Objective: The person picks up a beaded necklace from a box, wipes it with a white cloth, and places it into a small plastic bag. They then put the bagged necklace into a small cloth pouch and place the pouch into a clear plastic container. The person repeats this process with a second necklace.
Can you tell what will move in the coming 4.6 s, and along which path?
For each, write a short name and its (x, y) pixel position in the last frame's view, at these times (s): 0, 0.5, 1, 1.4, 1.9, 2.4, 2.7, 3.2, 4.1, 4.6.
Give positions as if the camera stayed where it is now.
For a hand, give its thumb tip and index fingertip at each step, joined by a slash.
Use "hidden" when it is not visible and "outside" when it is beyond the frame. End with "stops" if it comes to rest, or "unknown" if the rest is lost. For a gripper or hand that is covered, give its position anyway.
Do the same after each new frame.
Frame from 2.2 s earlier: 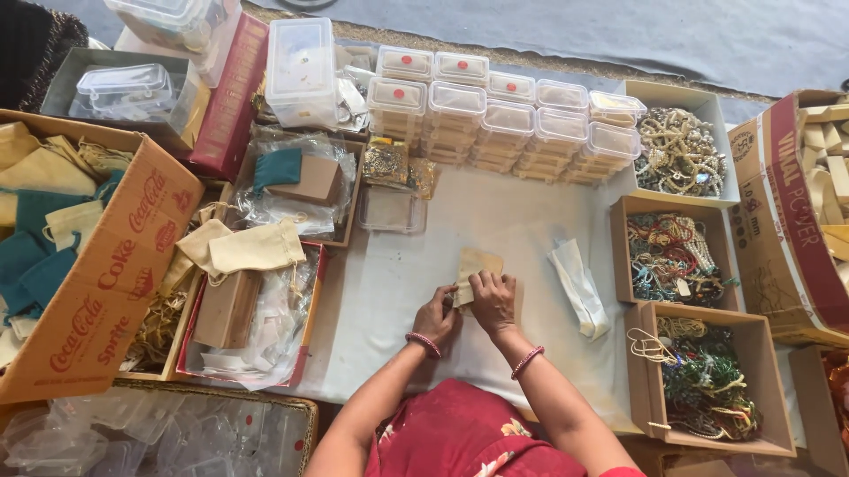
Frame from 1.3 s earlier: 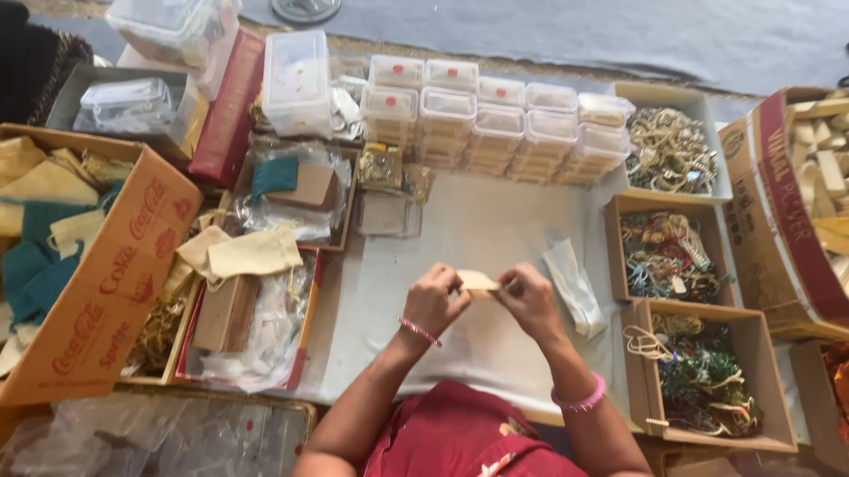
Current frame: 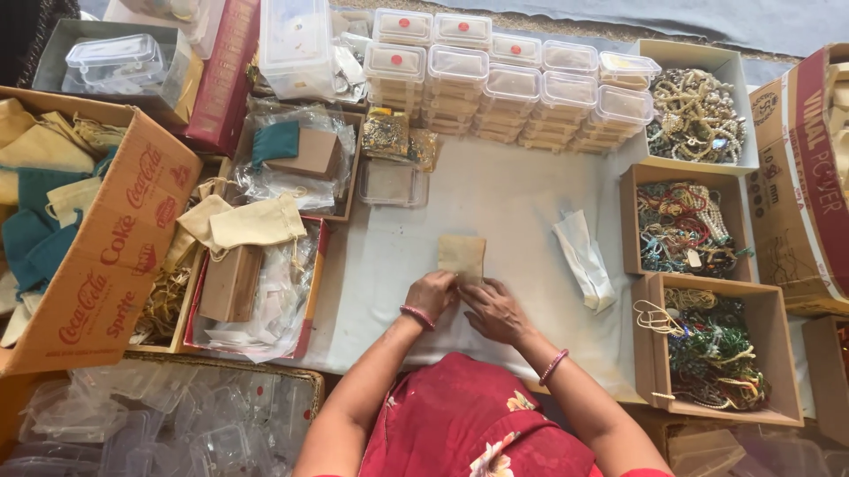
beige cloth pouch: (462, 258) (465, 286) (463, 256) (467, 274) (466, 273) (467, 272) (465, 270) (471, 288) (473, 291) (464, 288)
left hand: (454, 288)/(453, 282) (447, 289)/(457, 267) (441, 283)/(463, 269) (444, 298)/(459, 285) (456, 302)/(450, 295) (456, 302)/(459, 295) (463, 317)/(468, 298) (462, 280)/(469, 265) (461, 300)/(462, 289) (459, 282)/(455, 279)
right hand: (467, 309)/(462, 292) (479, 280)/(474, 278) (478, 280)/(476, 277) (473, 309)/(470, 303) (467, 303)/(467, 298) (468, 312)/(469, 303) (479, 313)/(470, 303) (482, 284)/(478, 278) (469, 300)/(473, 289) (470, 283)/(475, 269)

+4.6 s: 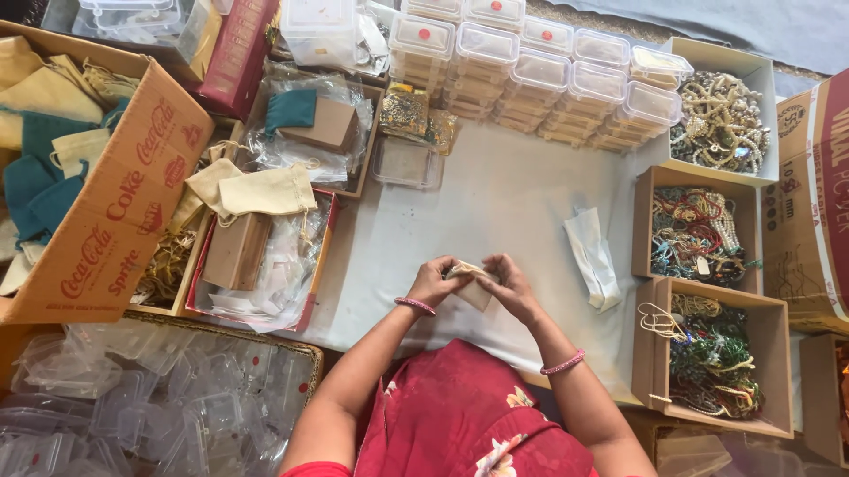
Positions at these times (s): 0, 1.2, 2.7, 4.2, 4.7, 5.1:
beige cloth pouch: (472, 284) (470, 262) (480, 256) (461, 270) (468, 268) hidden
clear plastic container with red sticker: hidden hidden (452, 252) (472, 253) (473, 256) (472, 264)
left hand: (469, 277)/(464, 273) (276, 318)/(267, 324) (447, 256)/(429, 236) (460, 290)/(454, 265) (464, 289)/(457, 283) (458, 296)/(460, 280)
right hand: (479, 278)/(484, 265) (472, 267)/(464, 260) (479, 285)/(481, 262) (477, 280)/(471, 276) (476, 275)/(485, 251) (482, 275)/(489, 248)

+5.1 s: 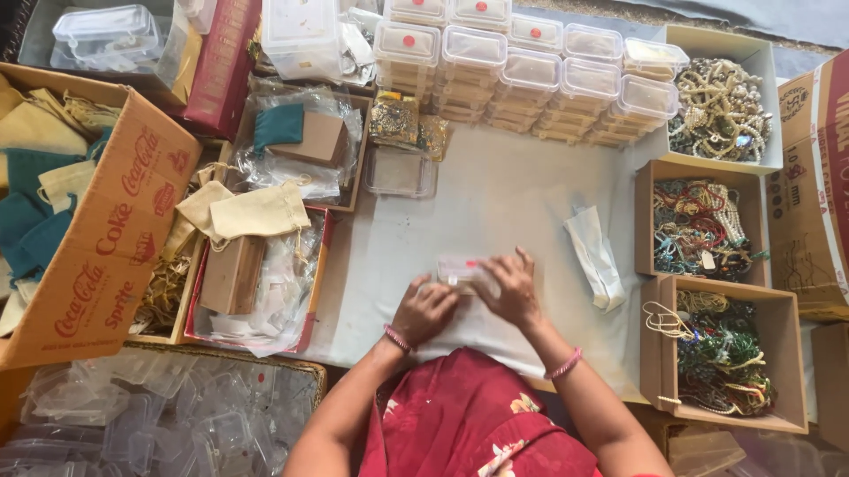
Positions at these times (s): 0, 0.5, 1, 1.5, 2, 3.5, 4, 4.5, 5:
clear plastic container with red sticker: (464, 272) (465, 272) (452, 278) (529, 153) (567, 40) (551, 11) stops
left hand: (453, 303)/(454, 287) (449, 306)/(450, 278) (435, 258)/(421, 235) (432, 264)/(419, 241) (444, 249)/(436, 228) (442, 237)/(430, 218) stops
right hand: (477, 281)/(483, 254) (475, 305)/(476, 283) (460, 299)/(460, 261) (539, 177)/(536, 144) (563, 57)/(565, 7) (780, 274)/(786, 270) (663, 229)/(662, 219) (667, 234)/(654, 219) (791, 178)/(786, 176)

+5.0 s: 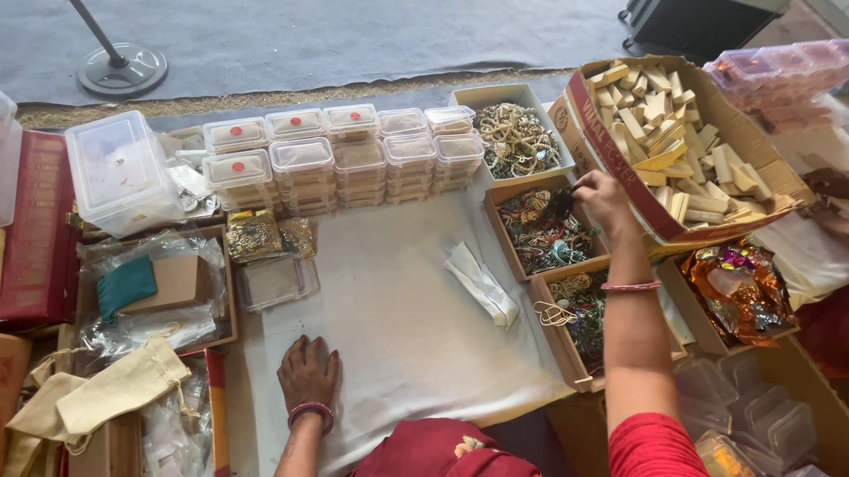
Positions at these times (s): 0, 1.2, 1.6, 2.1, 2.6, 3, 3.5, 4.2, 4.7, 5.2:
black beaded necklace: (557, 208) (382, 351) (404, 350) (400, 369) (400, 371) (409, 368) (409, 375) (360, 354) (399, 371) (420, 338)
left hand: (334, 354)/(317, 339) (366, 374)/(364, 361) (362, 372)/(368, 354) (379, 381)/(366, 376) (384, 372)/(386, 356) (377, 361)/(373, 348) (402, 371)/(399, 359) (382, 344)/(384, 348) (399, 350)/(393, 363) (360, 326)/(367, 344)
right hand: (577, 192)/(574, 190) (392, 358)/(397, 346) (445, 334)/(436, 326) (424, 366)/(425, 361) (422, 369)/(414, 364) (435, 362)/(435, 356) (412, 363)/(412, 359) (402, 358)/(392, 341) (408, 356)/(403, 345) (463, 307)/(458, 293)

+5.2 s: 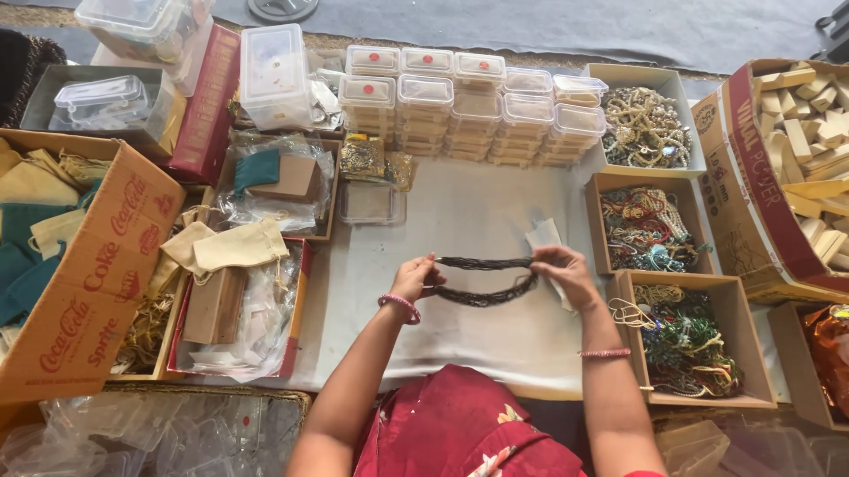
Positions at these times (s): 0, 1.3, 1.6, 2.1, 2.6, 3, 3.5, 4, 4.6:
black beaded necklace: (484, 281) (465, 273) (443, 279) (467, 270) (439, 274) (440, 275) (459, 272) (455, 272) (481, 226)
white wiping cloth: (548, 246) (415, 264) (475, 249) (423, 254) (455, 226) (469, 234) (404, 251) (535, 237) (540, 237)
left hand: (433, 252)/(435, 271) (397, 282)/(393, 285) (395, 280)/(395, 282) (396, 280)/(394, 282) (401, 276)/(397, 281) (398, 277)/(396, 279) (396, 277)/(394, 278) (404, 272)/(405, 274) (464, 250)/(454, 247)
right hand: (534, 265)/(533, 252) (411, 291)/(411, 264) (485, 285)/(483, 257) (418, 300)/(417, 264) (459, 259)/(452, 235) (462, 286)/(467, 253) (409, 297)/(406, 267) (512, 277)/(526, 249) (541, 270)/(537, 259)

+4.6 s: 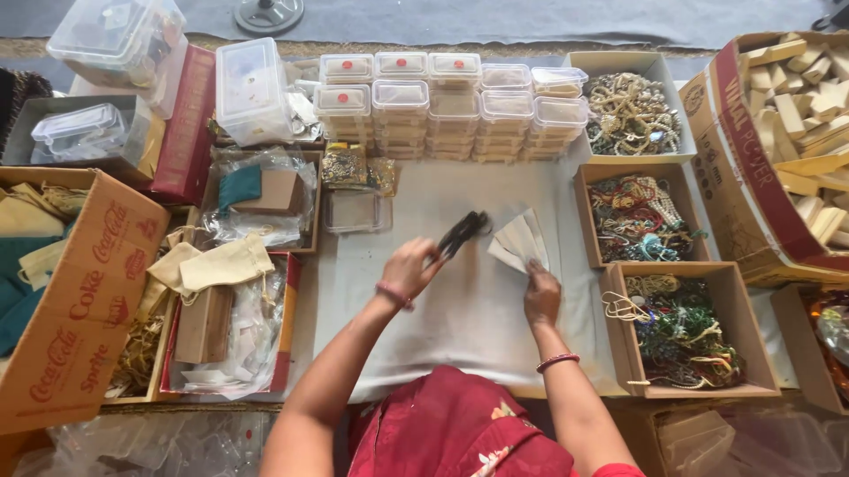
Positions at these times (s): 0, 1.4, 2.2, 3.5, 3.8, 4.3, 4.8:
black beaded necklace: (459, 236) (452, 273) (446, 276) (411, 286) (439, 279) (421, 282) (439, 278)
white wiping cloth: (520, 242) (391, 269) (389, 265) (418, 245) (398, 263) (482, 242) (398, 280)
left hand: (443, 261)/(434, 259) (392, 326)/(380, 298) (387, 324)/(376, 301) (381, 324)/(371, 296) stops
right hand: (527, 274)/(522, 263) (388, 319)/(381, 288) (386, 319)/(380, 286) (439, 271)/(427, 254) (399, 319)/(396, 280) (503, 253)/(493, 242) (379, 313)/(369, 285)

